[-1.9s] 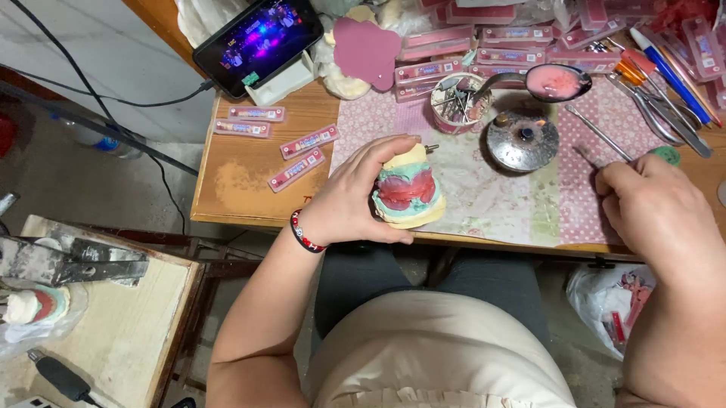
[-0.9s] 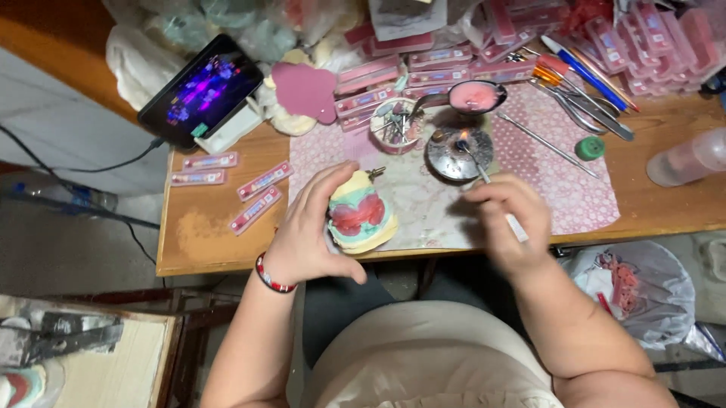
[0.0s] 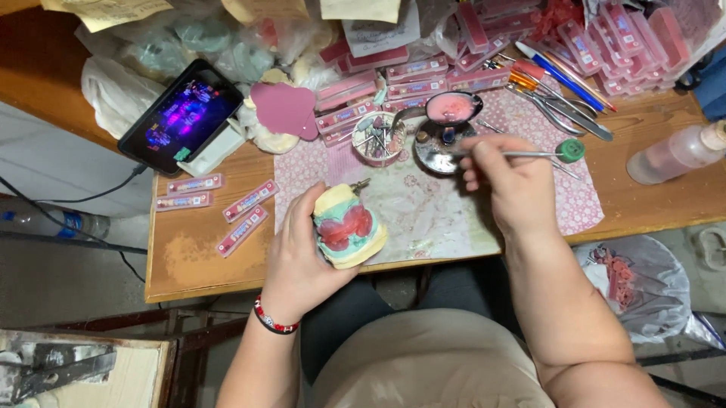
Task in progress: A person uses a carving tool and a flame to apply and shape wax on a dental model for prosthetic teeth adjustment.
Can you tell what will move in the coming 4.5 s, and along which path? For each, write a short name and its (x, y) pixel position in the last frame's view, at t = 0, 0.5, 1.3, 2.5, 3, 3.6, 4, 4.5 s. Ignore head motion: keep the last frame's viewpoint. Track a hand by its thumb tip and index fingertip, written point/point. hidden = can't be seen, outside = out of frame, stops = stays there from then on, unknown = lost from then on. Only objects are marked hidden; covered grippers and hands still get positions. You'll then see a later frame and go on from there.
dental model with red wax on articulator: (348, 228) (398, 220) (395, 221) (402, 221) stops
metal wax carving tool: (510, 154) (518, 146) (514, 138) (508, 159) (513, 142) stops
left hand: (356, 262)/(321, 184) (412, 265)/(383, 171) (407, 254)/(381, 175) (411, 274)/(391, 178) (408, 262)/(382, 177) (411, 268)/(386, 170) (414, 269)/(391, 177) (414, 268)/(390, 176)
right hand: (476, 143)/(465, 142) (525, 133)/(496, 136) (524, 130)/(500, 128) (508, 151)/(492, 157) (516, 135)/(495, 128) (524, 134)/(502, 130) stops

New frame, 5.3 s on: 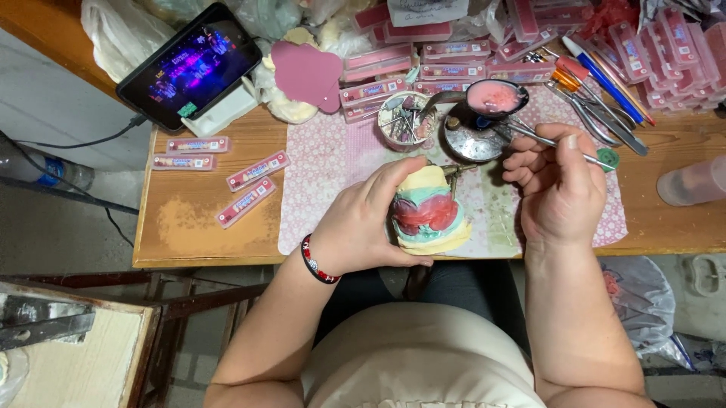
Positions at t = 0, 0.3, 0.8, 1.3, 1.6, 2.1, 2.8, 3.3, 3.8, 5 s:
metal wax carving tool: (556, 145) (557, 145) (553, 145) (554, 145) (555, 145) (555, 145) (556, 153) (558, 135) (559, 136) (513, 241)
right hand: (567, 136)/(544, 133) (565, 137)/(543, 133) (568, 139)/(543, 129) (569, 139)/(544, 130) (567, 138)/(543, 130) (568, 139)/(543, 129) (577, 148)/(553, 145) (574, 130)/(553, 127) (576, 130)/(552, 128) (520, 244)/(507, 237)

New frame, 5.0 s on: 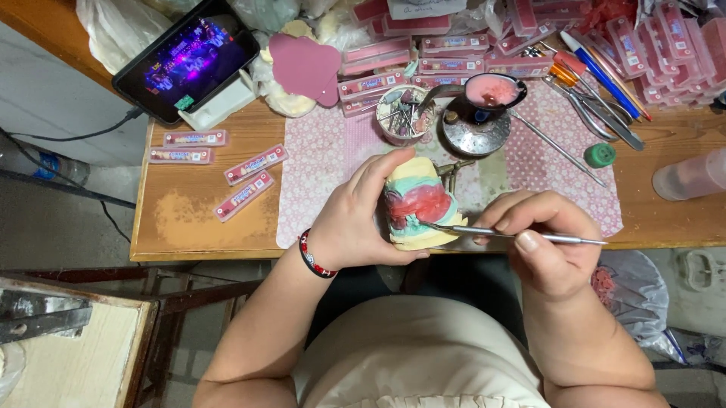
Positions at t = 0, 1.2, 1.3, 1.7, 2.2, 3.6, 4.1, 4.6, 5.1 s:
metal wax carving tool: (513, 233) (563, 118) (562, 116) (558, 146) (522, 209) (565, 119) (566, 121) (561, 123) (558, 124)
left hand: (424, 254)/(411, 154) (424, 253)/(408, 153) (424, 253)/(408, 153) (418, 246)/(403, 151) (419, 251)/(408, 155) (423, 241)/(383, 153) (429, 243)/(392, 160) (427, 245)/(398, 162) (430, 236)/(395, 157)
right hand: (520, 236)/(507, 230) (580, 104)/(561, 109) (579, 104)/(559, 108) (584, 136)/(560, 142) (531, 205)/(517, 201) (586, 106)/(563, 111) (591, 113)/(569, 113) (581, 112)/(559, 115) (587, 120)/(564, 120)

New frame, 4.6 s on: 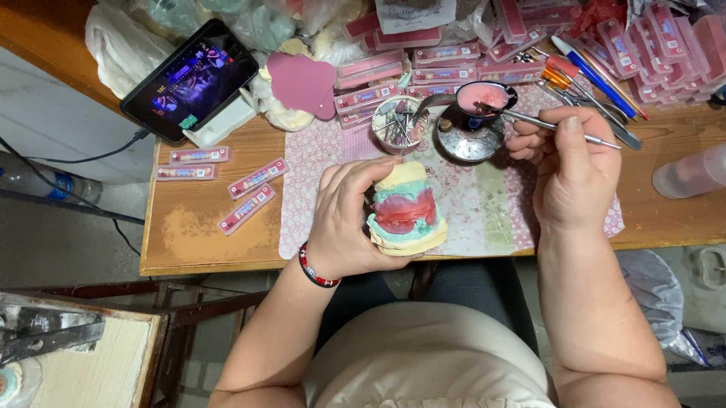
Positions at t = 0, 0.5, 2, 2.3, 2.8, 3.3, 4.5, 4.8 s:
metal wax carving tool: (549, 126) (547, 127) (551, 124) (549, 122) (496, 221) (488, 237) (551, 123) (534, 175)
left hand: (423, 251)/(389, 170) (425, 241)/(386, 166) (436, 245)/(399, 175) (440, 242)/(401, 175) (433, 250)/(404, 170) (432, 244)/(404, 170) (437, 236)/(405, 171) (434, 242)/(404, 172)
right hand: (567, 115)/(547, 118) (574, 122)/(553, 123) (572, 112)/(550, 115) (569, 112)/(547, 115) (509, 215)/(490, 217) (493, 238)/(476, 235) (574, 111)/(546, 114) (559, 162)/(528, 170)

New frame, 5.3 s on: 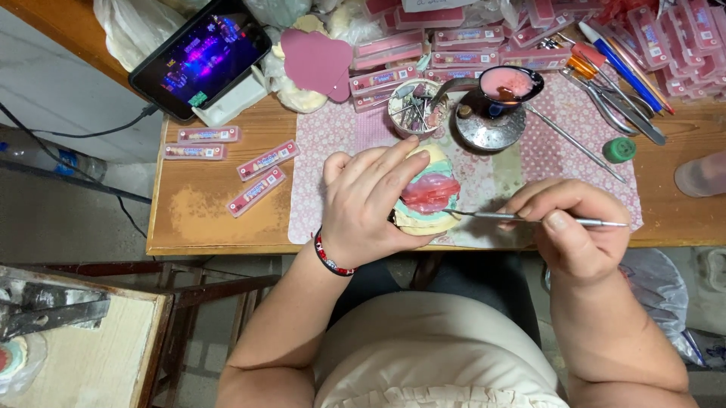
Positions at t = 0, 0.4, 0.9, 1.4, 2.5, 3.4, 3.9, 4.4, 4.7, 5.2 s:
dental model with red wax on articulator: (429, 192) (428, 192) (428, 191) (430, 193) (427, 201) (429, 200) (430, 196) (431, 208) (432, 215) (437, 221)
metal wax carving tool: (537, 218) (534, 218) (536, 216) (603, 120) (544, 207) (508, 233) (596, 118) (584, 115) (552, 174) (538, 199)
left hand: (451, 231)/(423, 157) (451, 229)/(425, 159) (450, 229)/(424, 159) (452, 225)/(425, 159) (453, 244)/(427, 164) (453, 246)/(424, 165) (450, 230)/(412, 163) (441, 241)/(418, 167) (435, 250)/(426, 164) (432, 262)/(429, 175)
right hand: (550, 217)/(529, 215) (548, 219)/(526, 217) (548, 217)/(527, 215) (627, 107)/(592, 108) (562, 198)/(540, 199) (523, 237)/(495, 231) (622, 104)/(585, 108) (613, 102)/(584, 106) (576, 159)/(551, 168) (555, 193)/(532, 192)

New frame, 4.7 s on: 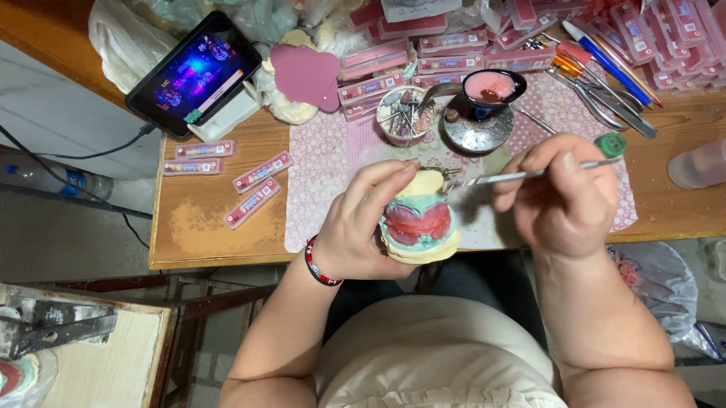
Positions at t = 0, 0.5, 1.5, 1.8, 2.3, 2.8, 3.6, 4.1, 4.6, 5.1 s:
metal wax carving tool: (533, 173) (520, 199) (564, 114) (566, 128) (511, 208) (521, 209) (560, 115) (508, 205) (528, 198) (529, 189)
left hand: (425, 253)/(409, 169) (423, 265)/(413, 180) (422, 267)/(410, 180) (426, 268)/(407, 181) (422, 271)/(404, 180) (427, 264)/(403, 182) stops
right hand: (555, 157)/(532, 168) (535, 192)/(514, 192) (587, 96)/(553, 102) (594, 115)/(562, 119) (524, 203)/(498, 204) (539, 206)/(516, 208) (587, 99)/(550, 106) (527, 197)/(498, 203) (542, 191)/(520, 197) (546, 181)/(525, 187)

